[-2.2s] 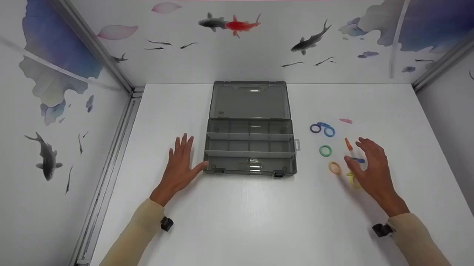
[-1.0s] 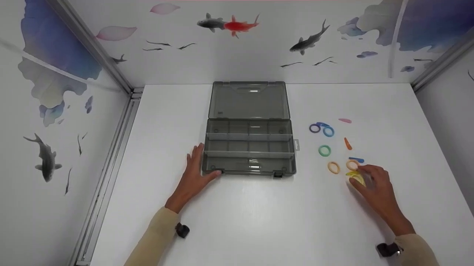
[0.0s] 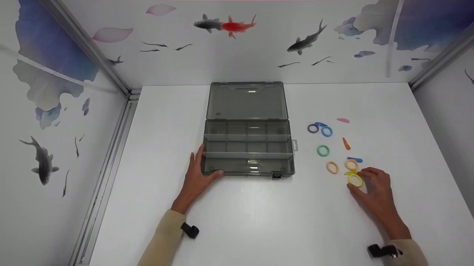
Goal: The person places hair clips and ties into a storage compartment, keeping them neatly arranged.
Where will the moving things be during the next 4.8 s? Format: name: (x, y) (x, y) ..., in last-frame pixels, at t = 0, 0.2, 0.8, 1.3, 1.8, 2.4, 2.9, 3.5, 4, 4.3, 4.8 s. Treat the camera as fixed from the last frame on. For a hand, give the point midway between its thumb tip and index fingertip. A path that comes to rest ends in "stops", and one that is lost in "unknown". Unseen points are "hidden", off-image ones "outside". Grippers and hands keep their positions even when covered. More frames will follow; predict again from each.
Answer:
yellow hair tie: (355, 180) (355, 180) (353, 178) (338, 168) (323, 155) (303, 140) (292, 133) (274, 124) (256, 125) (247, 126) (233, 127)
right hand: (356, 181) (356, 182) (354, 178) (339, 169) (323, 156) (304, 142) (293, 134) (276, 126) (258, 127) (249, 128) (236, 129)

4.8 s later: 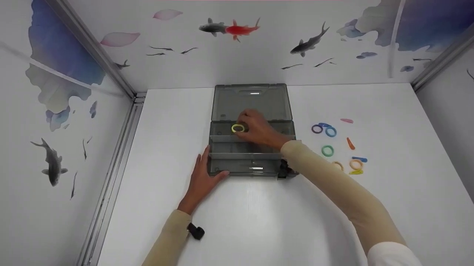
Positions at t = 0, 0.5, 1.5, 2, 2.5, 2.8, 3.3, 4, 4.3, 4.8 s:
yellow hair tie: (238, 129) (229, 128) (224, 133) stops
right hand: (241, 130) (232, 130) (226, 129) (237, 132) (258, 138) (273, 138) (296, 137) (328, 141) (337, 142) (351, 143)

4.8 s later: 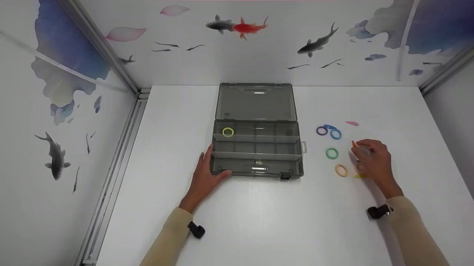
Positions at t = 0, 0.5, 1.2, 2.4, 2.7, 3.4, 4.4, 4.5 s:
orange hair clip: (355, 145) (355, 145) (356, 147) (351, 142) (341, 141) (309, 139) (274, 140) (271, 140)
right hand: (356, 146) (359, 150) (359, 151) (355, 146) (346, 144) (315, 142) (282, 143) (279, 143)

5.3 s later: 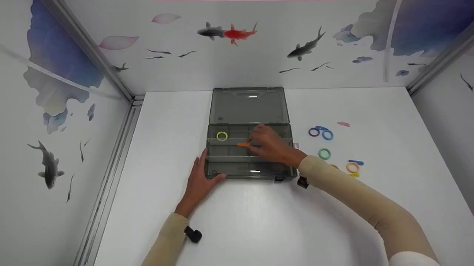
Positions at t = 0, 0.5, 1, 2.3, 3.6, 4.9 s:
orange hair clip: (244, 145) (231, 147) (224, 149) (220, 155) stops
right hand: (251, 145) (238, 147) (231, 149) (231, 148) (278, 148) (325, 148)

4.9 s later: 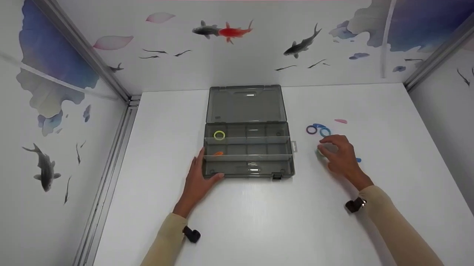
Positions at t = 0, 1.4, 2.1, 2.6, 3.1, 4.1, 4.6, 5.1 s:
green hair tie: (321, 151) (322, 150) (318, 144) (306, 143) (290, 144) (269, 142) (259, 133) (247, 130)
right hand: (322, 145) (325, 153) (322, 146) (309, 145) (292, 146) (273, 144) (263, 136) (251, 132)

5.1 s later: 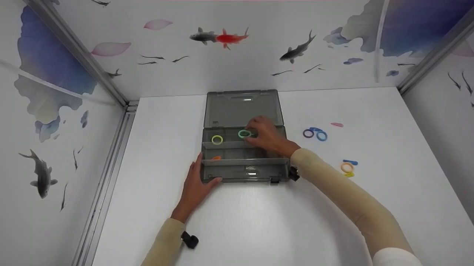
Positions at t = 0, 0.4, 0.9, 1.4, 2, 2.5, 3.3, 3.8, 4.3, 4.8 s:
green hair tie: (244, 134) (238, 134) (234, 133) (231, 133) (233, 140) stops
right hand: (249, 136) (243, 135) (238, 135) (235, 136) (237, 136) (250, 136) (286, 134) (310, 135) (328, 135) (327, 137)

